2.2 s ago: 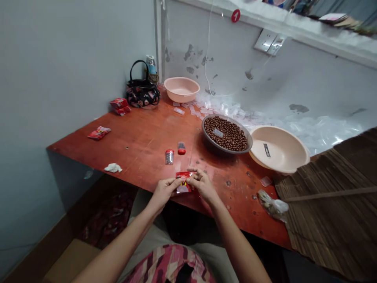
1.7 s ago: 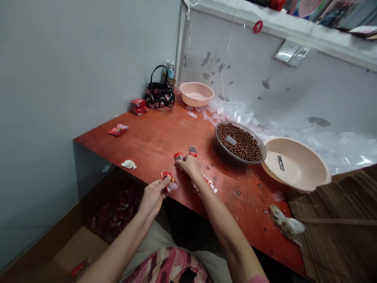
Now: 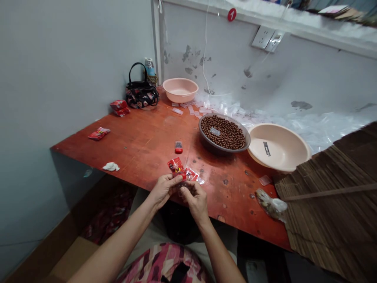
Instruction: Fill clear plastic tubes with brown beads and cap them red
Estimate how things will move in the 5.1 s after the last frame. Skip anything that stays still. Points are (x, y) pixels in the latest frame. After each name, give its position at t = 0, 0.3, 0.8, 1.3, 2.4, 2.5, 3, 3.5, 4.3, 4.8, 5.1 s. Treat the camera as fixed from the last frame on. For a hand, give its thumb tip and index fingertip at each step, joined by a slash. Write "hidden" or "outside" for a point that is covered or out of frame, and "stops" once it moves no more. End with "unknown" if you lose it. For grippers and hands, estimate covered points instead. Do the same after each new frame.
red printed packet: (176, 167) (178, 168) (180, 170) (181, 172) (176, 175) (177, 175) (175, 177) (169, 184) hidden hidden hidden
red printed packet: (191, 175) (191, 175) (191, 175) (191, 175) (191, 175) (191, 175) (191, 175) (191, 175) (191, 175) (192, 177) (179, 178)
red-capped tube of beads: (184, 184) (184, 184) (185, 185) (184, 190) (181, 190) (180, 191) (179, 194) (175, 193) hidden hidden hidden
left hand: (182, 177)/(183, 178) (185, 179)/(185, 180) (187, 183)/(189, 185) (186, 179)/(190, 180) (180, 182)/(183, 188) (178, 182)/(181, 188) (178, 185)/(181, 189) (173, 192)/(175, 198) (189, 182)/(191, 174) (188, 182)/(191, 174) (178, 179)/(181, 182)
right hand: (184, 188)/(184, 185) (186, 187)/(186, 184) (187, 188)/(187, 187) (187, 191)/(186, 191) (185, 195)/(186, 192) (184, 195)/(186, 191) (184, 199)/(184, 195) (173, 195)/(179, 195) (195, 194)/(193, 198) (195, 179)/(198, 172) (182, 175)/(182, 169)

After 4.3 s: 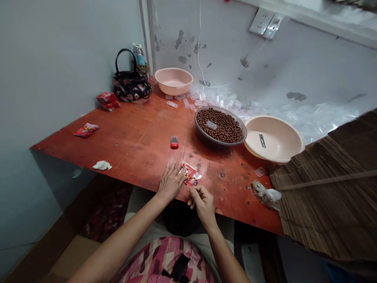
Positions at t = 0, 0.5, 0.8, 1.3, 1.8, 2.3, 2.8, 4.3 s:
red printed packet: (190, 175) (190, 173) (176, 175) (158, 173) (163, 165) (174, 164) (175, 164) (181, 167)
red-capped tube of beads: (174, 142) (174, 142) (174, 142) (177, 144) (174, 180) (180, 180) (184, 178) (186, 182)
left hand: (186, 177)/(188, 169) (185, 178)/(188, 170) (175, 175)/(179, 178) (159, 171)/(158, 174) (162, 167)/(162, 166) (176, 169)/(176, 171) (182, 174)/(182, 172) (185, 176)/(186, 181)
right hand: (193, 189)/(191, 193) (192, 175)/(195, 168) (179, 172)/(179, 165) (180, 142)/(175, 142) (176, 184)/(175, 184) (181, 184)/(180, 185) (183, 184)/(182, 183) (188, 183)/(184, 184)

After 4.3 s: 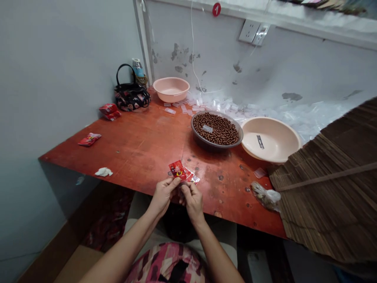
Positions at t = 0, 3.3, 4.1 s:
right hand: (185, 186)/(181, 188) (229, 203)/(228, 205) (258, 221)/(249, 218)

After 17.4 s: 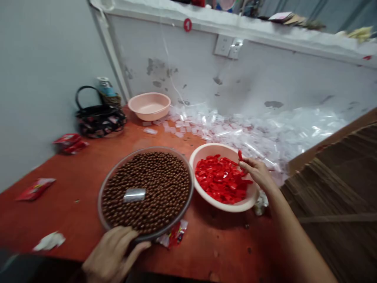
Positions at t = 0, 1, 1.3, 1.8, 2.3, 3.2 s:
clear plastic tube: (135, 195) (167, 176) (155, 184) (148, 186) (149, 184) (153, 185)
left hand: (138, 243)/(133, 237) (144, 244)/(141, 238) (156, 239)/(154, 234) (144, 193)/(149, 177) (146, 193)/(148, 178) (150, 191)/(152, 179)
right hand: (240, 163)/(237, 161) (167, 174)/(167, 174) (157, 190)/(148, 184) (148, 196)/(143, 184) (159, 176)/(157, 179) (216, 165)/(212, 166)

